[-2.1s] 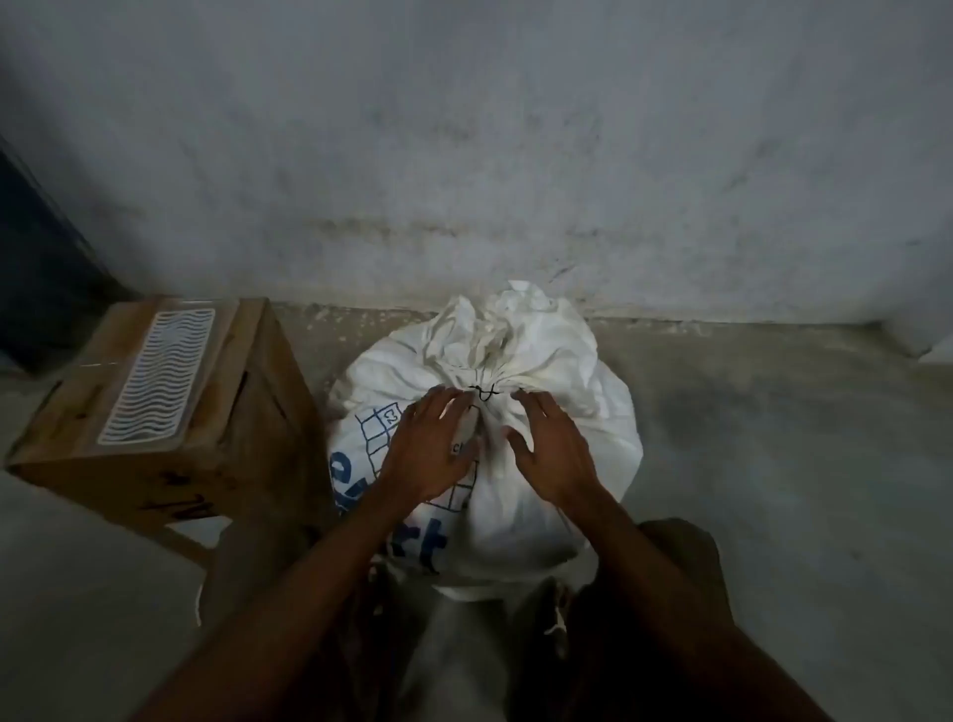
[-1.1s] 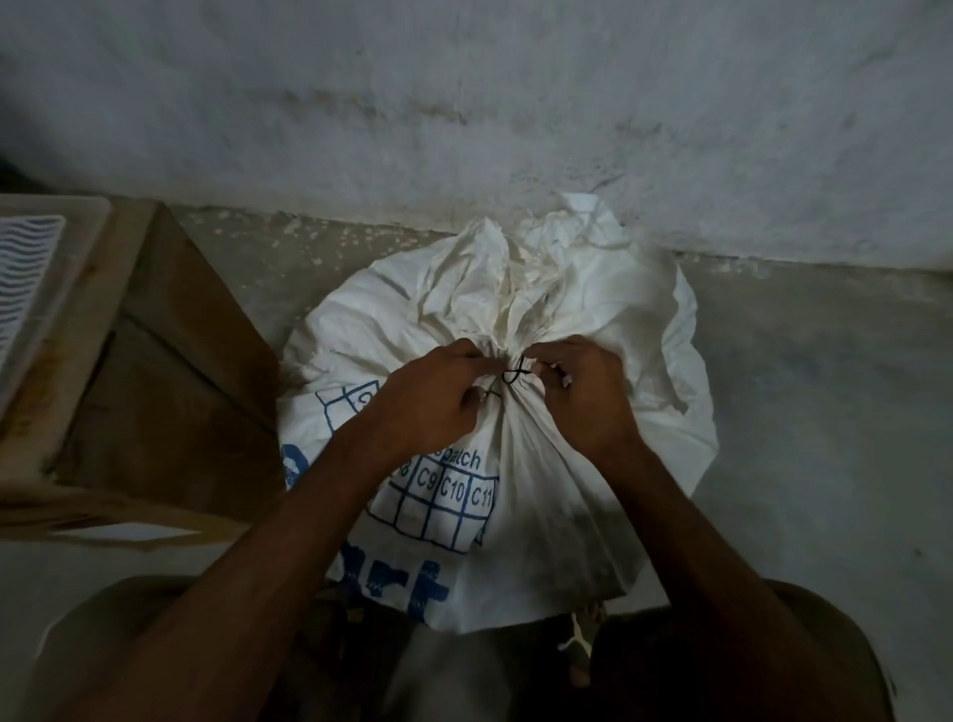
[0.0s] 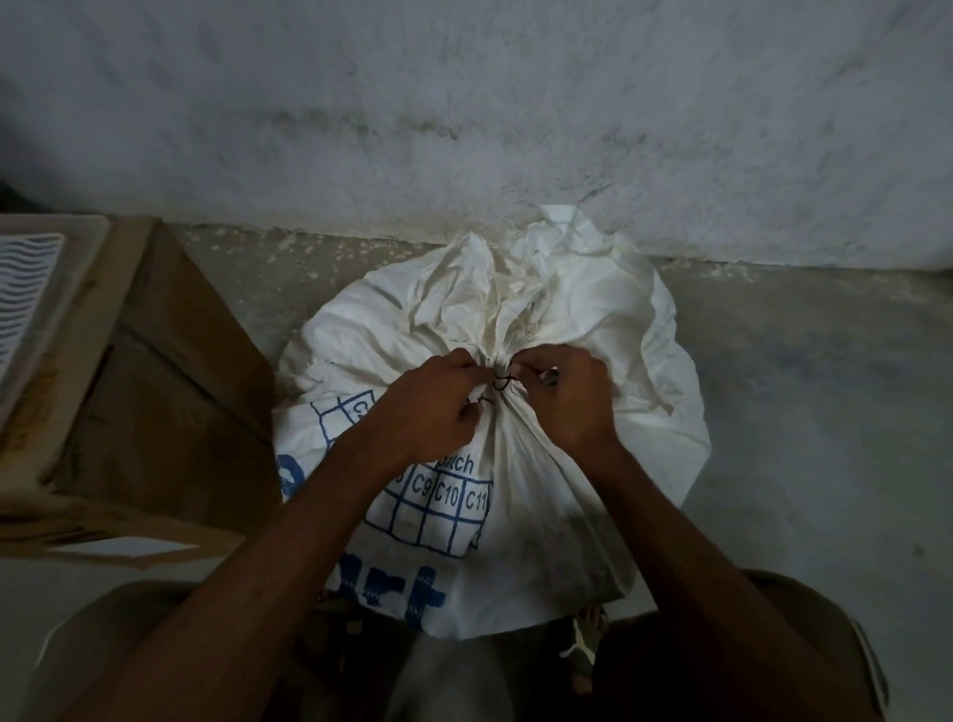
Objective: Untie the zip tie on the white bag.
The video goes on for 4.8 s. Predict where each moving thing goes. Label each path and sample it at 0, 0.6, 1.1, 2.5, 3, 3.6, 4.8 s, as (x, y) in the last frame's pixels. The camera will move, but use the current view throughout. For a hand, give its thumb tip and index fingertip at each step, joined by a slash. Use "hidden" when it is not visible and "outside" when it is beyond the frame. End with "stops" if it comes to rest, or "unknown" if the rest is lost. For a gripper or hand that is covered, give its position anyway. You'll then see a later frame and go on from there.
black zip tie: (505, 381) (501, 383) (508, 378) (475, 373) (480, 374) (491, 374) (499, 383)
left hand: (478, 407)/(492, 379) (478, 410)/(495, 375) (470, 380)/(487, 363) (453, 362)/(442, 380) (448, 373)/(459, 382) (485, 385)/(482, 376) (494, 386)/(480, 377)
right hand: (520, 365)/(514, 361) (523, 373)/(521, 379) (533, 384)/(530, 383) (501, 376)/(493, 365) (501, 378)/(497, 370) (511, 390)/(499, 373) (516, 391)/(503, 379)

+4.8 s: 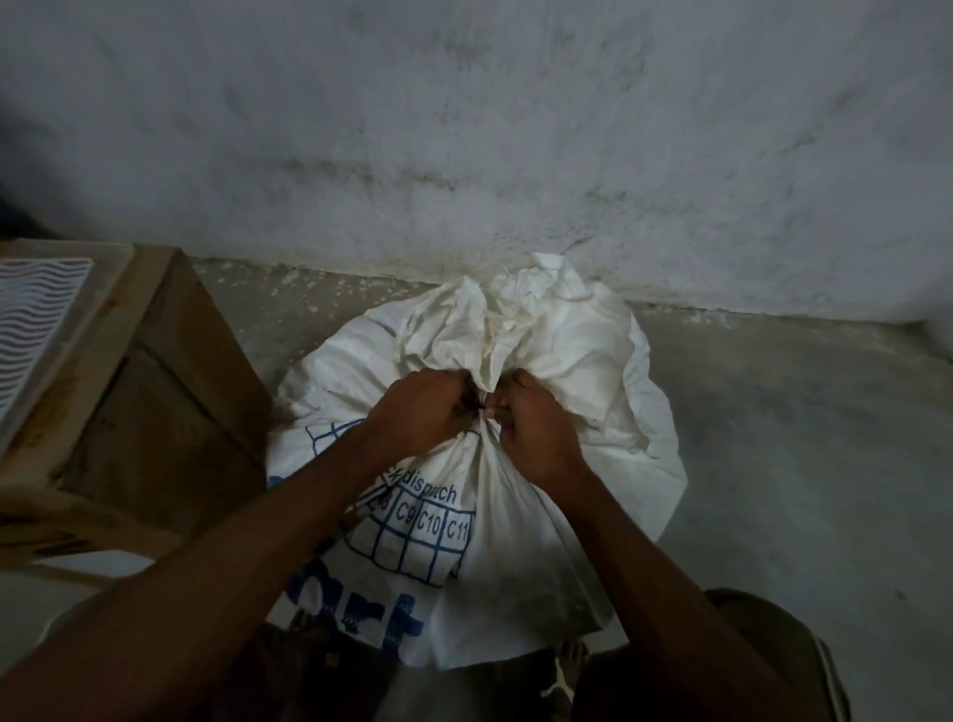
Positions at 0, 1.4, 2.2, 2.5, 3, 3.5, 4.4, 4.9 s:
black zip tie: (481, 406) (486, 386) (484, 388) (487, 386) (489, 383) (490, 390) (522, 422) (500, 583)
left hand: (476, 409)/(464, 401) (474, 382)/(467, 388) (476, 380)/(461, 395) (482, 385)/(466, 380) (481, 375)/(461, 374) (477, 369)/(457, 390) (458, 448)/(453, 412) (447, 594)/(456, 538)
right hand: (497, 415)/(485, 403) (497, 400)/(498, 394) (494, 398)/(496, 394) (495, 396)/(498, 393) (499, 398)/(499, 392) (498, 396)/(501, 398) (527, 433)/(534, 431) (558, 620)/(560, 622)

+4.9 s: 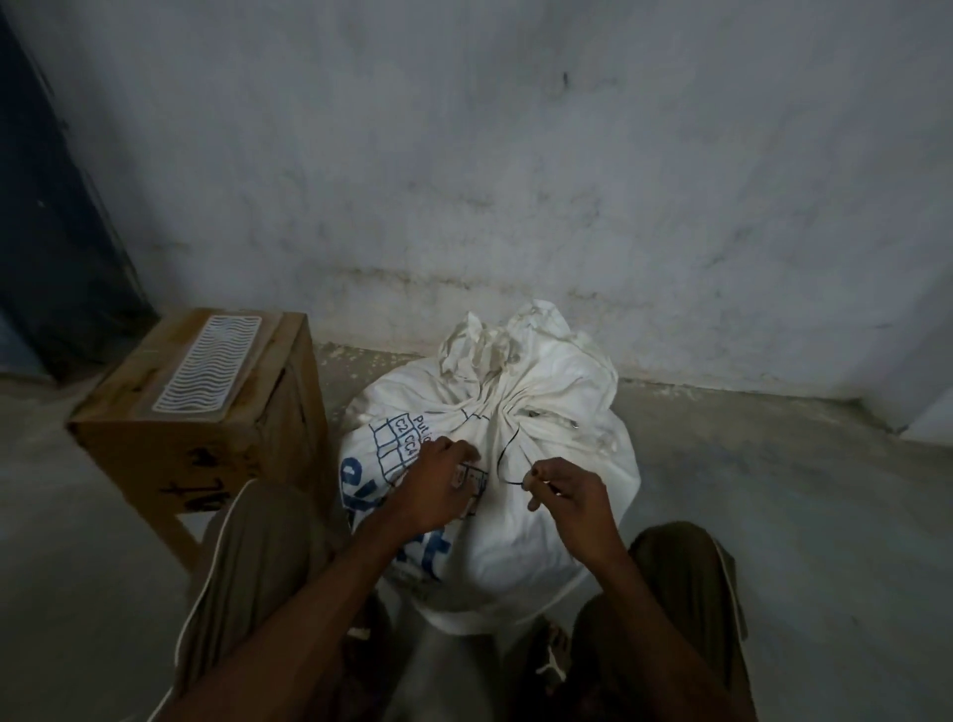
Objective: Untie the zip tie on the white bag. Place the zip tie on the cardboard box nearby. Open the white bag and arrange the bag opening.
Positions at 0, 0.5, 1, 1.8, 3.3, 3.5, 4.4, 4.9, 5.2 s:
black zip tie: (500, 466) (505, 456) (361, 367) (212, 358) (185, 379) stops
white sack with blue print: (488, 473) (488, 473) (488, 473) (488, 473) (490, 462) (489, 462) (490, 454) (493, 453) (497, 458)
left hand: (471, 486)/(476, 459) (482, 467)/(492, 467) (340, 374)/(346, 375) (180, 363)/(185, 364) (465, 428)/(464, 423) (481, 424)/(480, 417) (464, 393)/(453, 400) (425, 413)/(420, 421) (441, 430)/(440, 437)
right hand: (531, 483)/(532, 485) (549, 438)/(543, 440) (363, 343)/(366, 346) (202, 330)/(220, 325) (509, 429)/(511, 417) (522, 436)/(524, 424) (538, 408)/(539, 411) (612, 432)/(611, 433) (575, 458)/(574, 453)

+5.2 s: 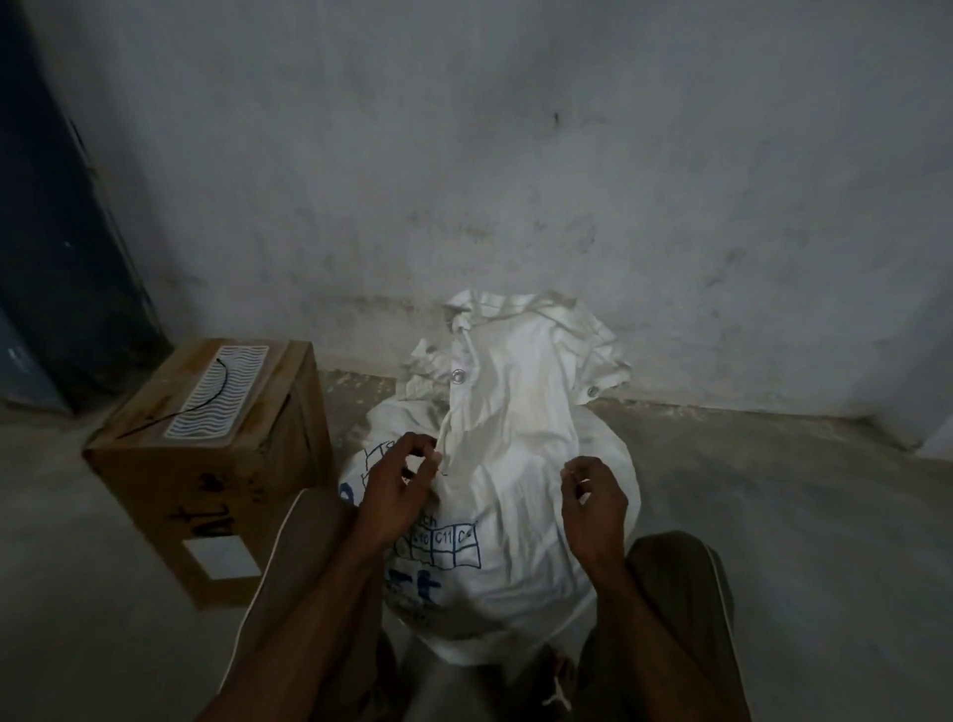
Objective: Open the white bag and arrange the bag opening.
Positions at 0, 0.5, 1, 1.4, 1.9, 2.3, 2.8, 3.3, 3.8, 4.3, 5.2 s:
white sack with blue print: (496, 479) (492, 496) (492, 502) (491, 501) (497, 499) (488, 499) (486, 498) (493, 496) (492, 505) (492, 491) (485, 481)
left hand: (436, 451)/(435, 457) (487, 525)/(499, 497) (486, 523)/(485, 479) (480, 540)/(491, 523) (519, 523)/(503, 458) (466, 470)/(481, 469) (430, 527)/(441, 440) (446, 508)/(408, 489) (463, 527)/(430, 538) (454, 497)/(456, 465) (478, 406)/(460, 376)
right hand: (569, 477)/(567, 472) (511, 480)/(517, 494) (472, 570)/(480, 569) (566, 505)/(554, 519) (550, 504)/(624, 486) (496, 554)/(493, 493) (512, 564)/(492, 495) (488, 591)/(487, 555) (515, 538)/(526, 517) (506, 502)/(511, 479) (508, 422)/(517, 382)

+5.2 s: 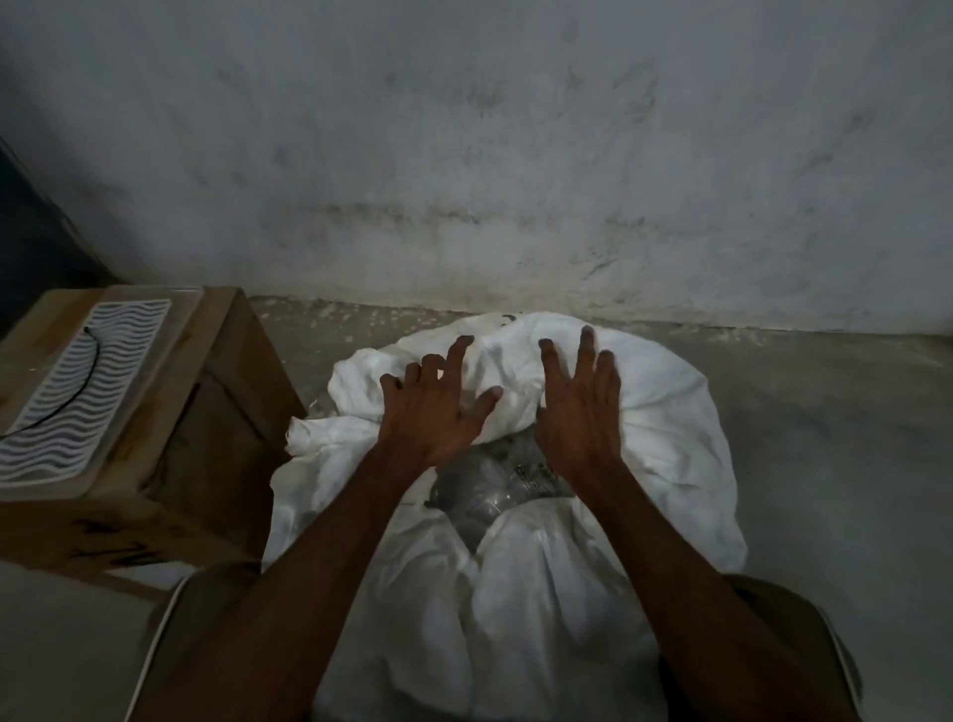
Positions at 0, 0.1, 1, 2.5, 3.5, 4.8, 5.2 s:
white sack with blue print: (509, 514) (511, 515) (516, 648) (554, 539) (549, 521) (573, 523) (569, 524)
left hand: (494, 388)/(464, 338) (477, 374)/(449, 331) (431, 488)/(422, 425) (566, 276)/(556, 236) (655, 242)/(627, 236) (707, 280)/(667, 302) (774, 302)/(728, 301)
right hand: (540, 404)/(553, 343) (536, 407)/(565, 347) (665, 492)/(657, 436) (620, 254)/(618, 278) (685, 252)/(688, 292) (758, 263)/(726, 310) (766, 299)/(785, 335)

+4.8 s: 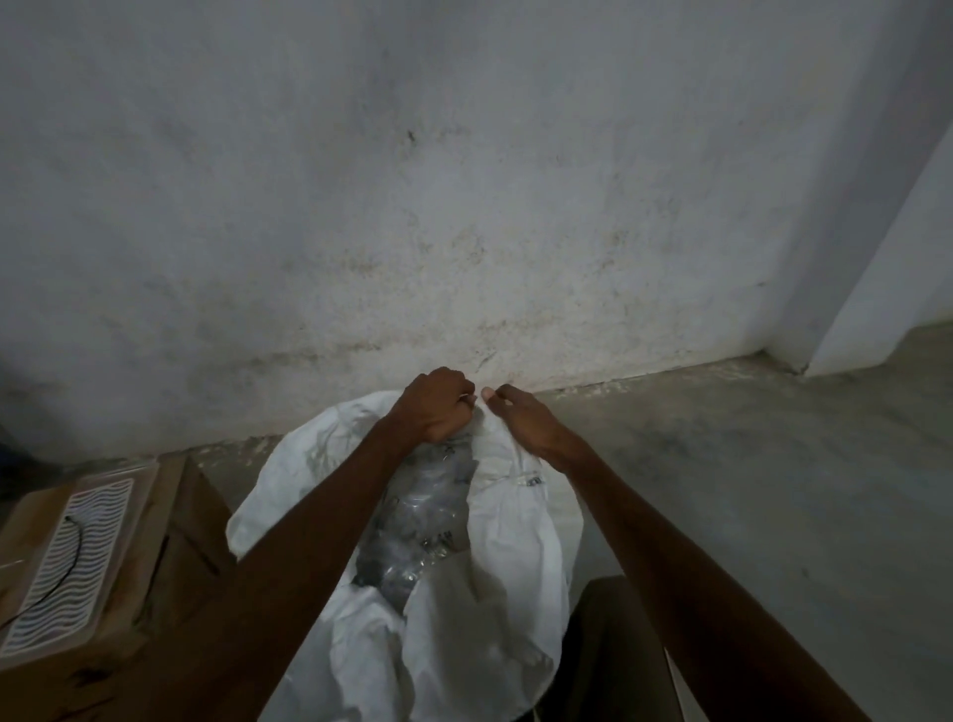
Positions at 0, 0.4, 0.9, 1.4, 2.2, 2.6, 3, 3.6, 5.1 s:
white sack with blue print: (424, 554) (421, 555) (414, 559) (409, 557) (407, 562) (403, 561) (402, 579) (397, 634) (395, 591)
left hand: (468, 401)/(458, 413) (501, 406)/(489, 406) (470, 391)/(462, 394) (501, 423)/(505, 412) (512, 433)/(506, 422) (516, 443)/(500, 409) (452, 509)/(453, 476) (432, 536)/(430, 501) (399, 560)/(412, 545)
right hand: (483, 390)/(484, 413) (499, 404)/(508, 422) (509, 407)/(505, 436) (509, 437)/(498, 440) (523, 421)/(507, 446) (536, 417)/(506, 434) (537, 408)/(516, 413) (496, 517)/(479, 486) (423, 563)/(420, 539)

